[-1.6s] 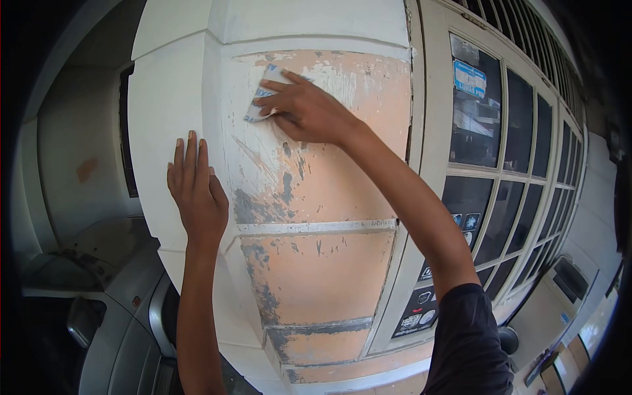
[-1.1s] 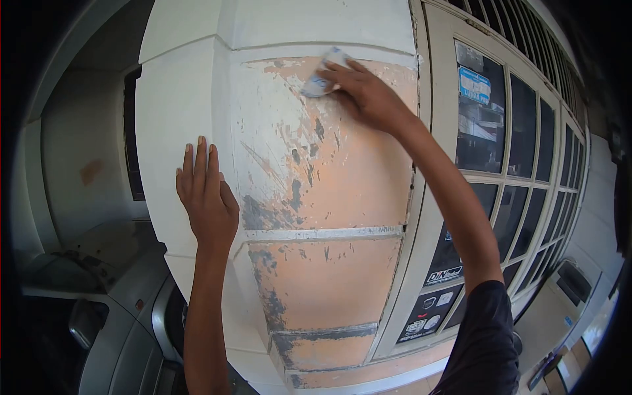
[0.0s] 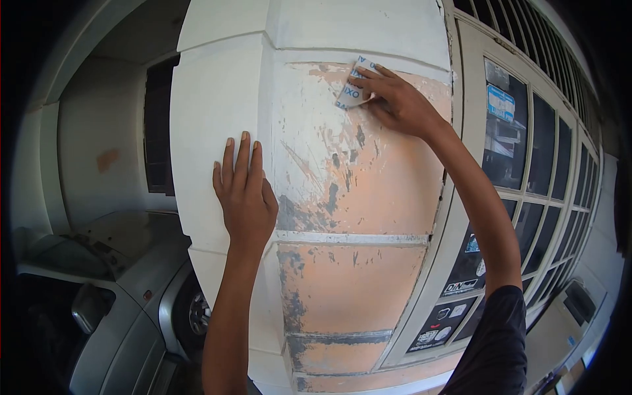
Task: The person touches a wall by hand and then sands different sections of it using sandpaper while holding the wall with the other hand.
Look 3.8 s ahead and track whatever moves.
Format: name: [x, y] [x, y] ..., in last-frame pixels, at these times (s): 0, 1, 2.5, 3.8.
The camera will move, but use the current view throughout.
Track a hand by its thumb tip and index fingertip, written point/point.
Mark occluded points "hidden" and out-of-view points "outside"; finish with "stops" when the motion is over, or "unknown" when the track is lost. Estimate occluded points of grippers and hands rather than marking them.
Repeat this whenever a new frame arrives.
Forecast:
white sandpaper sheet with blue print: [357, 86] [289, 80] [308, 74] [401, 76]
right hand: [369, 101]/[348, 84] [305, 92]/[291, 78] [331, 80]/[304, 75] [396, 88]/[405, 74]

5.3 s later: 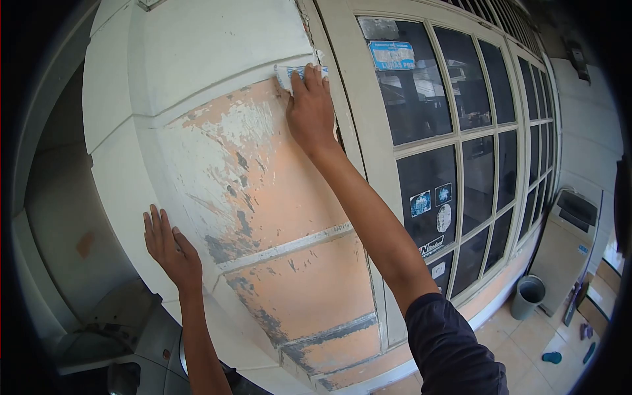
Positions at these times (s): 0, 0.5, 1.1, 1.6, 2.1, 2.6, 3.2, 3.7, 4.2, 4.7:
white sandpaper sheet with blue print: [296, 77] [302, 72] [294, 75] [259, 93] [295, 76] [306, 80] [304, 79] [294, 88] [233, 112] [196, 139]
right hand: [295, 92]/[296, 71] [299, 89]/[299, 71] [290, 91]/[292, 73] [265, 109]/[260, 92] [289, 95]/[292, 75] [293, 98]/[295, 78] [293, 98]/[293, 79] [293, 104]/[290, 85] [240, 127]/[234, 110] [201, 156]/[197, 137]

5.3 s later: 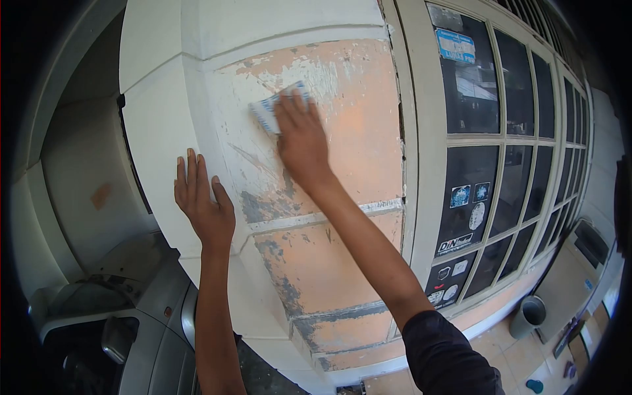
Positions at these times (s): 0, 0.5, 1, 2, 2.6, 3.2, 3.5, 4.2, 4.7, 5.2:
white sandpaper sheet with blue print: [278, 107] [253, 123] [244, 130] [235, 103] [224, 85] [241, 65] [255, 55] [240, 102] [229, 127] [243, 143]
right hand: [284, 127]/[278, 105] [258, 146]/[253, 122] [249, 153]/[245, 130] [234, 122]/[235, 100] [226, 103]/[226, 84] [241, 81]/[239, 67] [251, 72]/[251, 55] [243, 122]/[240, 101] [235, 149]/[230, 123] [244, 169]/[242, 142]

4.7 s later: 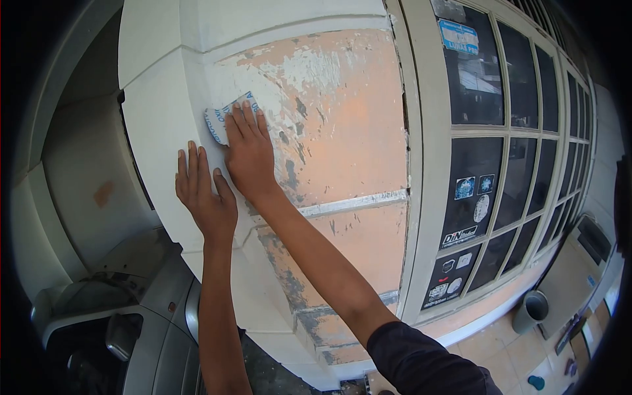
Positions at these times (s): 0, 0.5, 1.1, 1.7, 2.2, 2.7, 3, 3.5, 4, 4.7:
white sandpaper sheet with blue print: [230, 118] [244, 134] [247, 153] [254, 146] [245, 171] [261, 178] [373, 176] [322, 188] [295, 202] [400, 188]
right hand: [236, 141]/[231, 114] [246, 160]/[244, 134] [253, 175]/[247, 150] [260, 166]/[254, 144] [253, 196]/[243, 167] [267, 204]/[259, 177] [366, 195]/[367, 168] [325, 214]/[321, 184] [301, 224]/[294, 199] [387, 206]/[392, 181]

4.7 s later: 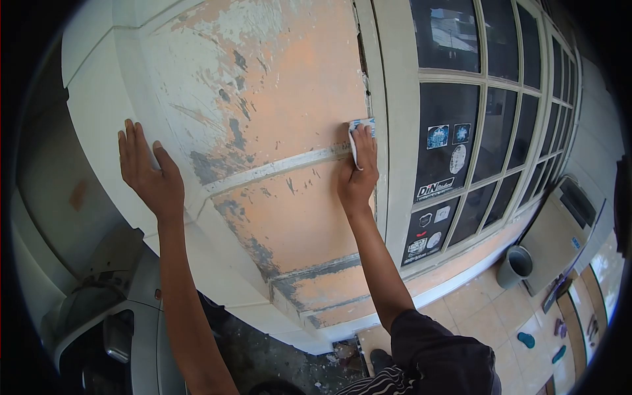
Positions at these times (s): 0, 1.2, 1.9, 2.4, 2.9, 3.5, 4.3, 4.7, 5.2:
white sandpaper sheet with blue print: [361, 137] [247, 170] [214, 174] [202, 168] [201, 169] [208, 179] [239, 176] [311, 140] [354, 130]
right hand: [349, 158]/[352, 130] [265, 175]/[240, 174] [228, 179]/[210, 178] [218, 174]/[200, 173] [215, 174]/[199, 174] [224, 188]/[204, 185] [260, 187]/[241, 182] [327, 159]/[302, 148] [357, 150]/[339, 133]

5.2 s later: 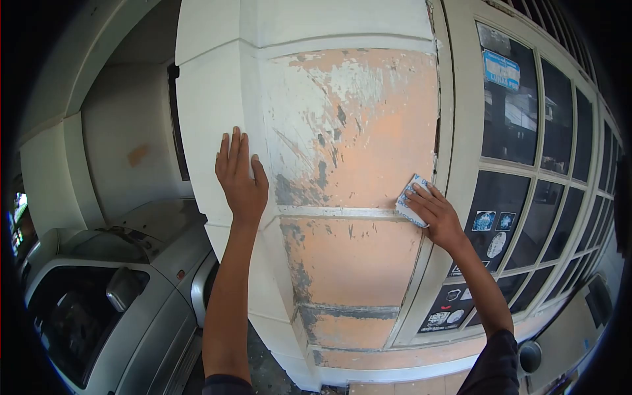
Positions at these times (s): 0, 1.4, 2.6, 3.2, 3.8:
white sandpaper sheet with blue print: [416, 200] [313, 152] [274, 98] [276, 95] [288, 163]
left hand: [252, 157]/[245, 134] [256, 169]/[244, 139] stops
right hand: [414, 218]/[403, 200] [322, 169]/[308, 157] [290, 107]/[271, 103] [295, 112]/[273, 108] [299, 173]/[282, 171]

